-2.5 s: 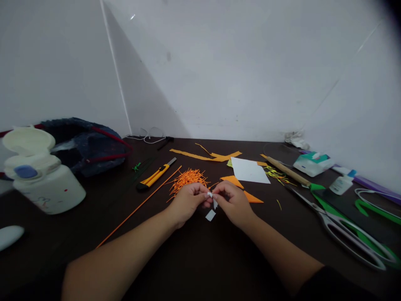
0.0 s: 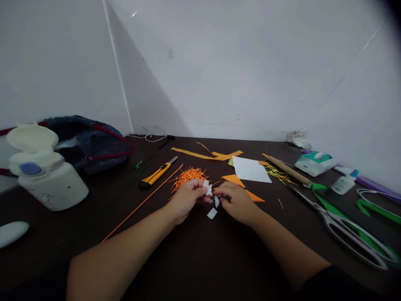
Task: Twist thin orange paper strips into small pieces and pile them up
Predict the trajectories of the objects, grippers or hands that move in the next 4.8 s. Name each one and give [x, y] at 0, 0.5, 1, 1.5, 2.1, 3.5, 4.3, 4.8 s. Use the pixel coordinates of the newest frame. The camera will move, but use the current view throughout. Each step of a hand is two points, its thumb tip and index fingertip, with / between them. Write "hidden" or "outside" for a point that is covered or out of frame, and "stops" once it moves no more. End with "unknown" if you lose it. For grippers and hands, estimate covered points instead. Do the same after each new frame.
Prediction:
small white paper scrap: [207, 188] [209, 190] [212, 192] [211, 195] [210, 199] stops
orange paper triangle: [253, 196] [253, 196] [253, 196] [253, 196] [253, 196] [227, 188] [227, 189] [230, 189]
left hand: [211, 188]/[205, 191] [215, 194]/[216, 195] [214, 189]/[212, 191] [216, 197]/[213, 199] [211, 184]/[208, 195] [209, 185]/[206, 192] [204, 182]/[204, 192] [205, 182]/[202, 194]
right hand: [224, 199]/[214, 198] [215, 194]/[216, 198] [216, 192]/[212, 192] [215, 198]/[217, 199] [218, 195]/[211, 192] [231, 189]/[228, 186] [233, 187]/[229, 183] [237, 186]/[236, 187]

